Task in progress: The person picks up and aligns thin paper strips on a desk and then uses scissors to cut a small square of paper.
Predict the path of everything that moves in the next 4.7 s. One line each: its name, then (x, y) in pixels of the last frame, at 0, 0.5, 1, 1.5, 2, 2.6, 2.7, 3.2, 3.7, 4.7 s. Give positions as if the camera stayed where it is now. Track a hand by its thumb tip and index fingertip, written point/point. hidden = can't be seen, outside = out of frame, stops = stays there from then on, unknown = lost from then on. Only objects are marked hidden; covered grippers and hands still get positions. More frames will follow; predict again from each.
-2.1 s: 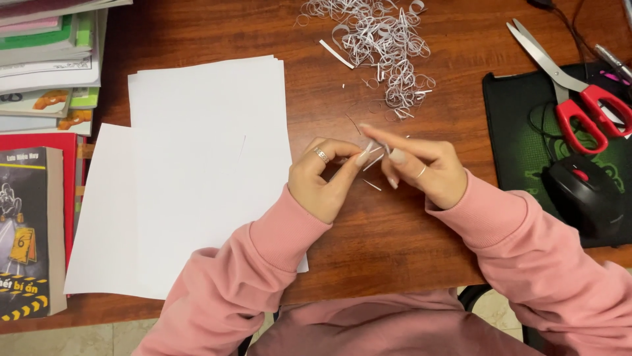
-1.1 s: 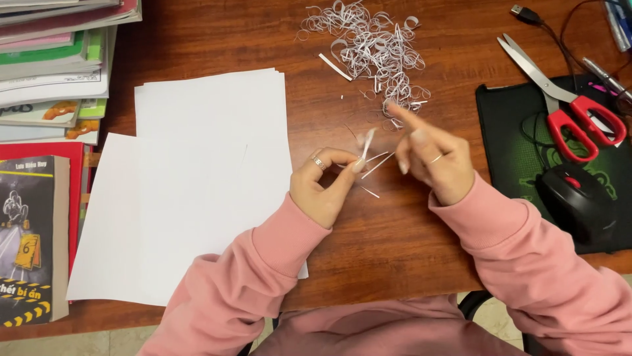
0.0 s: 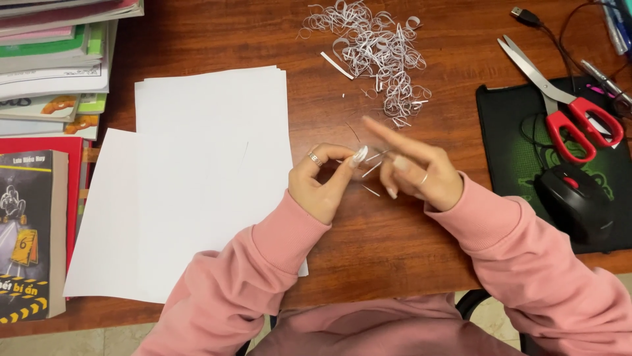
thin metal blade: (385, 152) (379, 162) (386, 147) (406, 129) (414, 122) (399, 148) (398, 149) (434, 100) (433, 110) (367, 197)
thin white paper strip: (362, 152) (366, 155) (371, 146) (371, 137) (364, 155) (364, 156) (376, 162) (414, 112) hidden hidden
thin white paper strip: hidden hidden hidden hidden hidden hidden hidden (347, 177) (356, 178) (347, 247)
left hand: (355, 162)/(358, 158) (358, 162)/(359, 160) (360, 164)/(361, 162) (357, 164)/(360, 162) (358, 163)/(359, 163) (359, 165)/(364, 160) (366, 173)/(371, 171) (331, 142)/(343, 144) (345, 208)/(343, 178) (357, 312)/(330, 257)
right hand: (400, 162)/(374, 126) (390, 169)/(362, 139) (395, 154)/(371, 130) (415, 133)/(393, 110) (428, 127)/(400, 104) (393, 169)/(376, 131) (387, 172)/(375, 151) (416, 114)/(418, 89) (419, 124)/(419, 97) (369, 218)/(356, 177)

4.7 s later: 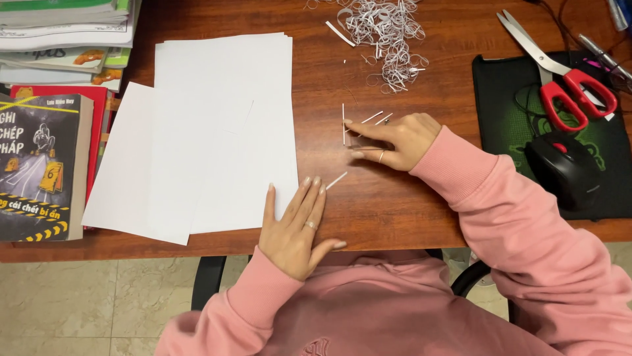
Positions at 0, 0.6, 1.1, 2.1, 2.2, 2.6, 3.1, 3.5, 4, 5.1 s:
thin metal blade: (357, 141) (365, 127) (394, 102) (416, 60) (407, 72) (376, 97) (421, 58) (395, 76) (400, 70) (373, 91)
thin white paper strip: (336, 181) (343, 247) (364, 79) (371, 93) (368, 94) (369, 98) (368, 97) (376, 83) (374, 78) (362, 92)
left hand: (341, 242)/(319, 188) (326, 248)/(326, 245) (346, 99)/(347, 98) (359, 101)/(360, 104) (355, 97)/(356, 101) (360, 101)/(361, 103) (360, 102)/(360, 105) (361, 103)/(361, 105) (358, 100)/(358, 103) (355, 99)/(357, 100)
right hand: (359, 160)/(349, 123) (364, 141)/(353, 104) (408, 96)/(367, 85) (425, 56)/(403, 49) (415, 66)/(393, 55) (384, 94)/(362, 89) (431, 55)/(410, 42) (402, 75)/(383, 66) (408, 69)/(390, 58) (383, 93)/(364, 71)

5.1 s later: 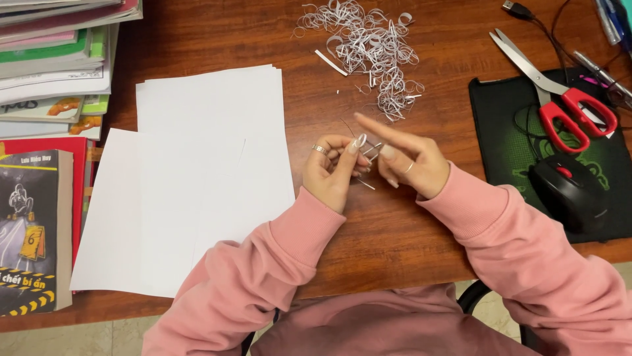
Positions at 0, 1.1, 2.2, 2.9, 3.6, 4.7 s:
thin metal blade: (375, 145) (407, 115) (399, 130) (396, 139) (423, 101) (405, 123)
thin white paper strip: (361, 140) (366, 137) (362, 139) (377, 150) (366, 114) (366, 114)
left hand: (355, 147)/(356, 147) (357, 148)/(357, 150) (355, 147)/(357, 147) (367, 157)/(373, 155) (353, 146)/(358, 130) (350, 310)/(351, 289)
right hand: (387, 152)/(363, 120) (416, 116)/(393, 96) (405, 131)/(385, 102) (380, 157)/(374, 144) (408, 113)/(414, 90) (393, 139)/(395, 100)

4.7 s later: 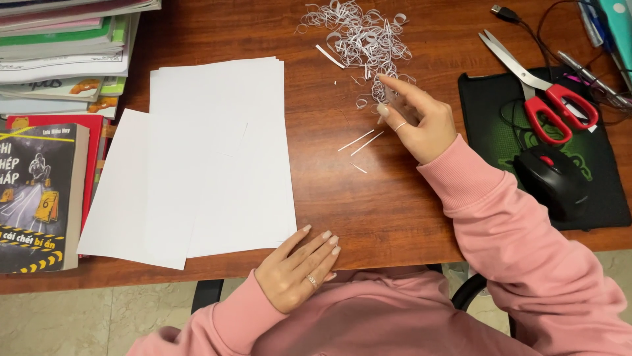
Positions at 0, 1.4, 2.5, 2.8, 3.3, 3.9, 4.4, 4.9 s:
thin metal blade: (391, 97) (387, 96) (386, 93) (365, 114) (365, 114) (400, 81) (403, 80) (383, 100)
thin white paper strip: hidden (367, 111) (365, 100) (360, 109) (356, 112) (361, 109) (357, 106) (355, 106)
left hand: (335, 266)/(336, 244) (355, 121)/(356, 123) (349, 121)/(352, 120) (348, 117)/(350, 116) stops
right hand: (380, 112)/(382, 76) (398, 88)/(367, 93) (395, 90)/(375, 80) (372, 112)/(350, 101) (373, 111)/(349, 103) (410, 77)/(387, 69) (416, 72)/(388, 66) (390, 98)/(366, 84)

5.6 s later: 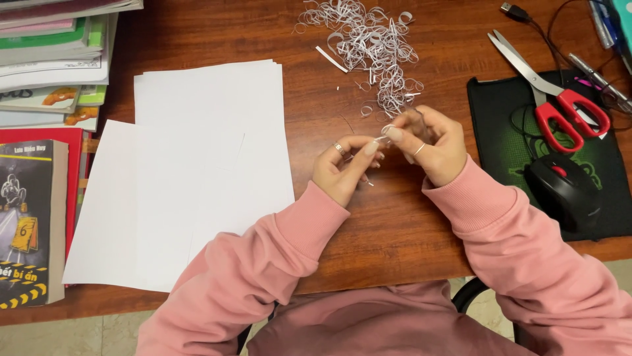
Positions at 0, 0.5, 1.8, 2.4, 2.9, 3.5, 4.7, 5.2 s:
thin metal blade: (417, 118) (423, 99) (423, 109) (394, 142) (384, 138) (401, 110) (399, 111) (410, 111)
thin white paper strip: (384, 133) (388, 119) hidden hidden hidden hidden hidden hidden
thin white paper strip: (370, 146) (370, 146) (358, 300) (376, 127) (374, 142) (375, 121) (373, 120) (361, 134)
left hand: (370, 148)/(377, 145) (351, 133)/(363, 139) (336, 307)/(341, 296) (360, 147)/(362, 143) (363, 143)/(365, 139) (360, 140)/(360, 139) (358, 138)/(357, 139) (354, 136)/(353, 137)
right hand: (393, 134)/(394, 129) (408, 106)/(411, 80) (408, 124)/(406, 94) (411, 147)/(371, 128) (396, 136)/(366, 123) (412, 113)/(388, 98) (409, 114)/(388, 97) (421, 110)/(392, 92)

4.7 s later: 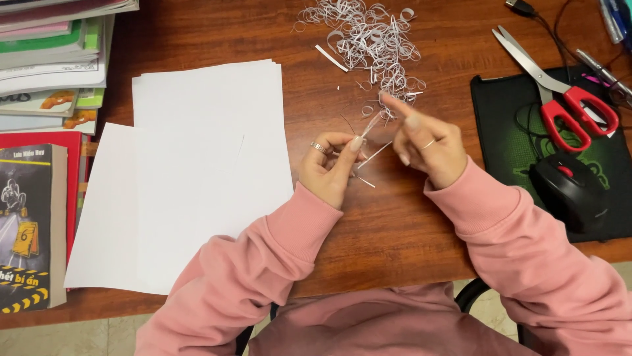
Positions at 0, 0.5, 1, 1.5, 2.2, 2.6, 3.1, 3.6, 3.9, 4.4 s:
thin metal blade: (399, 116) (410, 115) (381, 140) (385, 137) (407, 112) (398, 121) (411, 110) (407, 128) (422, 96) (427, 107)
thin white paper strip: (372, 125) (361, 139) (368, 137) (367, 134) (365, 143) (374, 126) (367, 142) (381, 147) (382, 135) hidden
left hand: (357, 144)/(356, 144) (353, 141)/(352, 141) (359, 144)/(357, 143) (354, 144)/(352, 142) (357, 146)/(356, 145) (357, 145)/(356, 145) (356, 144)/(355, 145) (370, 155)/(374, 143) (346, 138)/(352, 126) (374, 220)/(358, 173)
right hand: (409, 119)/(387, 101) (421, 115)/(392, 96) (390, 143)/(365, 127) (397, 143)/(371, 116) (416, 116)/(394, 96) (406, 122)/(385, 102) (420, 111)/(397, 91) (387, 144)/(391, 136) (408, 110)/(418, 69) (412, 121)/(421, 78)

